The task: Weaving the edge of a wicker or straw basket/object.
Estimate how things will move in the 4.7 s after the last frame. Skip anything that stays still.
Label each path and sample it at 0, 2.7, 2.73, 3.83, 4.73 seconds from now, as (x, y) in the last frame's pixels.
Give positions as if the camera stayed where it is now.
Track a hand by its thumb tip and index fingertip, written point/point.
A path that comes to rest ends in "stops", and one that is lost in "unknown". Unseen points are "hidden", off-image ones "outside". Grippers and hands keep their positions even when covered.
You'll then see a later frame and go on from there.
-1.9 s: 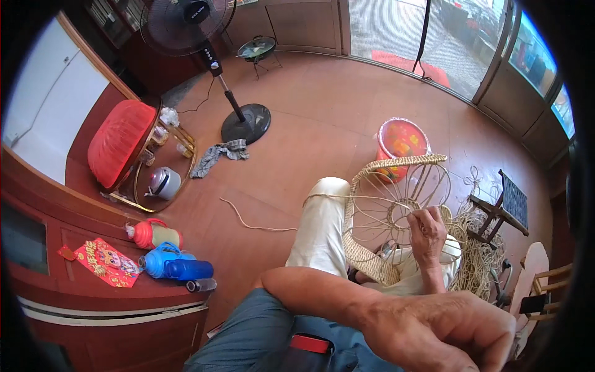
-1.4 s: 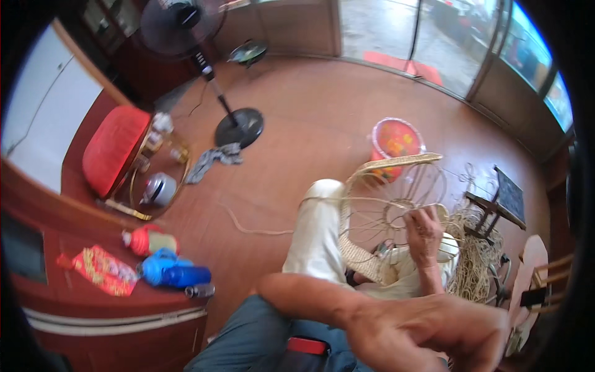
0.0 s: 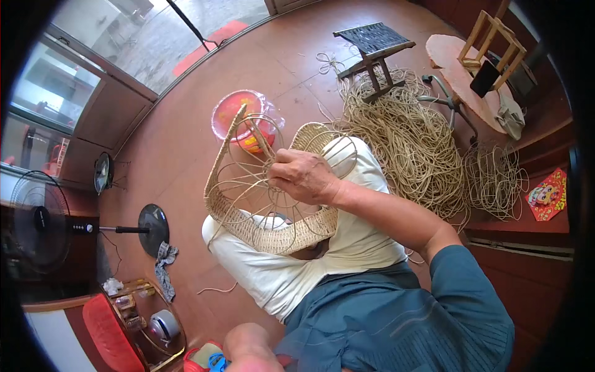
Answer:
left hand: outside (235, 115)/(226, 114) (235, 115)/(226, 115) (237, 86)/(233, 87) (243, 148)/(243, 143)
right hand: (273, 181)/(279, 177) (267, 107)/(263, 101) (263, 109)/(259, 104) (242, 118)/(251, 115) (245, 119)/(247, 119)

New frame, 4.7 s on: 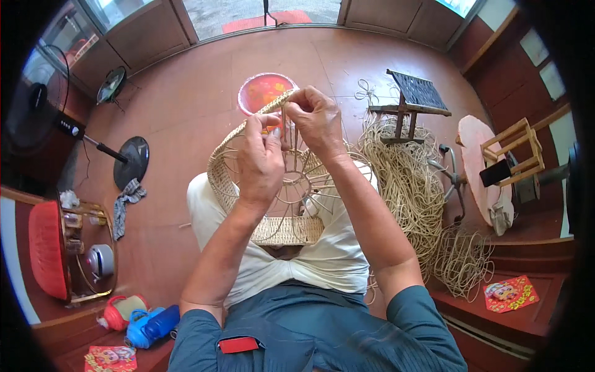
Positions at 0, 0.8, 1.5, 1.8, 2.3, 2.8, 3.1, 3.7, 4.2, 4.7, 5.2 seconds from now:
partly woven wire-frame basket: (286, 177) (287, 181) (289, 179) (288, 178) (286, 181) (284, 178) (284, 172) (284, 167) (288, 165) (286, 168) (283, 170)
straw weaving cord: (185, 225) (185, 225) (185, 225) (185, 225) (185, 225) hidden hidden hidden (281, 211) (298, 205) (284, 195)
left hand: (276, 127)/(277, 123) (279, 124)/(278, 119) (282, 132)/(280, 128) (279, 131)/(277, 130) (280, 133)/(278, 131) (277, 145)/(276, 139) (275, 146)/(272, 141) (268, 151)/(269, 143) (275, 147)/(272, 142) (286, 184)/(284, 183) (275, 209)/(285, 214)
right hand: (289, 103)/(289, 104) (291, 103)/(295, 104) (309, 101)/(307, 102) (305, 108)/(303, 111) (301, 106)/(303, 103) (283, 201)/(287, 175) (279, 193)/(282, 164) (282, 193)/(287, 166) (275, 187)/(274, 175) (291, 250)/(294, 253) (295, 181)/(291, 167)

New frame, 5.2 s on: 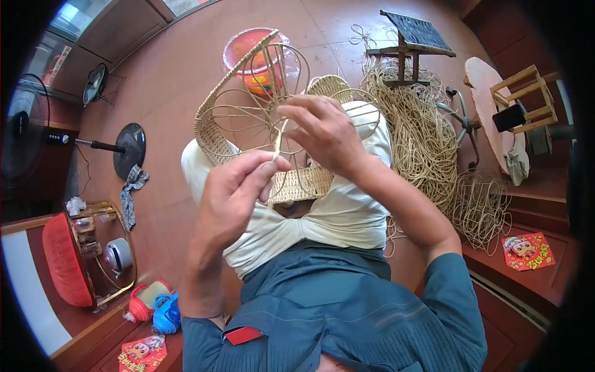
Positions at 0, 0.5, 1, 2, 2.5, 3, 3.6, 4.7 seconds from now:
straw weaving cord: (278, 144) (140, 146) (185, 134) (299, 119) (219, 143) (133, 104) (289, 131) (130, 250)
left hand: (271, 162)/(284, 167) (23, 273)/(31, 278) unknown
right hand: (292, 130)/(286, 114) (284, 117)/(288, 112) (285, 118)/(283, 113) (290, 122)/(282, 112) (284, 118)/(287, 111) (276, 115)/(280, 111) (290, 120)/(285, 113) (276, 118)/(281, 112)

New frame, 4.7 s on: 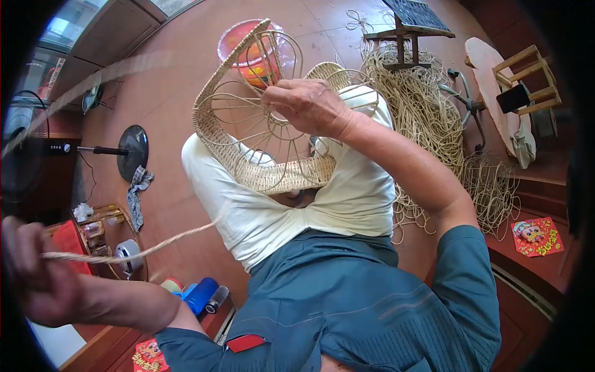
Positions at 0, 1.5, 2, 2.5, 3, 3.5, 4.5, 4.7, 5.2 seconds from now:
partly woven wire-frame basket: (276, 112) (273, 112) (268, 105) (269, 109) (268, 108) (269, 110) (274, 112) (282, 95) (273, 73)
straw weaving cord: (130, 256) (116, 148) (205, 96) (218, 99) (219, 97) (222, 100) (240, 143) (177, 138) (121, 120)
right hand: (270, 106)/(275, 99) (265, 107)/(272, 101) (267, 100)/(275, 99) (270, 108)/(279, 105) (268, 107)/(273, 98) (276, 108)/(275, 99) (274, 120)/(267, 115) (278, 99)/(274, 93) (278, 53)/(287, 45)

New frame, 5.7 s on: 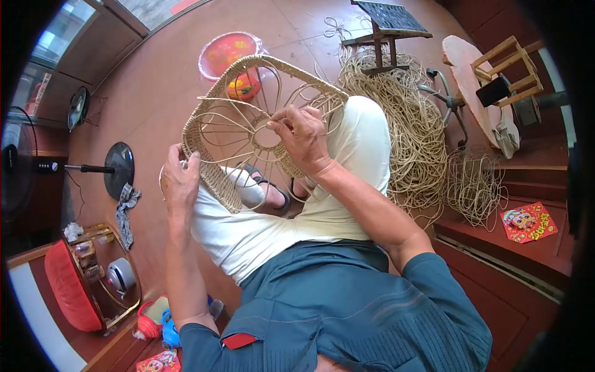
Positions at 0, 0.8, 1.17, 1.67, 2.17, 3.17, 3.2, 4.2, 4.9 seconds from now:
straw weaving cord: (200, 116) (205, 110) (207, 107) (253, 152) (114, 154) (209, 111) (208, 110) (227, 173) (194, 126)
left hand: (195, 153)/(187, 147) (265, 150)/(248, 116) (271, 139)/(253, 112) (240, 171)/(235, 149) unknown
right hand: (270, 125)/(277, 121) (282, 131)/(271, 115) (285, 132)/(274, 116) (275, 129)/(276, 115) (266, 117)/(271, 113) (281, 129)/(272, 119) (282, 129)/(273, 119) (270, 118)/(276, 116) (281, 130)/(284, 129)

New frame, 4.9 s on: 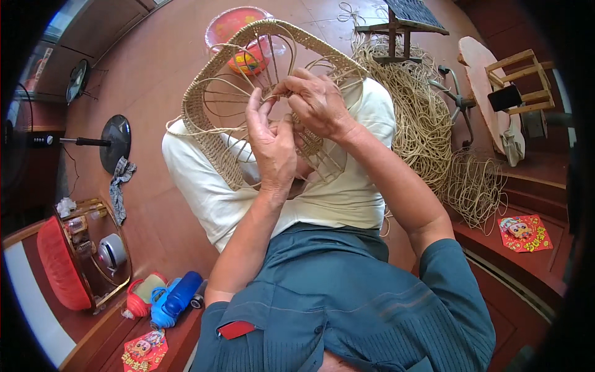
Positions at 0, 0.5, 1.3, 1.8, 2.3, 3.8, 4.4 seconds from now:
straw weaving cord: (197, 93) (192, 98) (259, 121) (101, 139) (186, 122) (211, 137) (211, 137)
left hand: (290, 116)/(259, 89) (285, 108)/(263, 90) (246, 138)/(247, 126) unknown
right hand: (290, 105)/(292, 104) (294, 98)/(282, 94) (275, 105)/(277, 96) (272, 102)/(277, 100) (271, 103)/(276, 102) (287, 92)/(295, 84) (302, 25)/(299, 17)

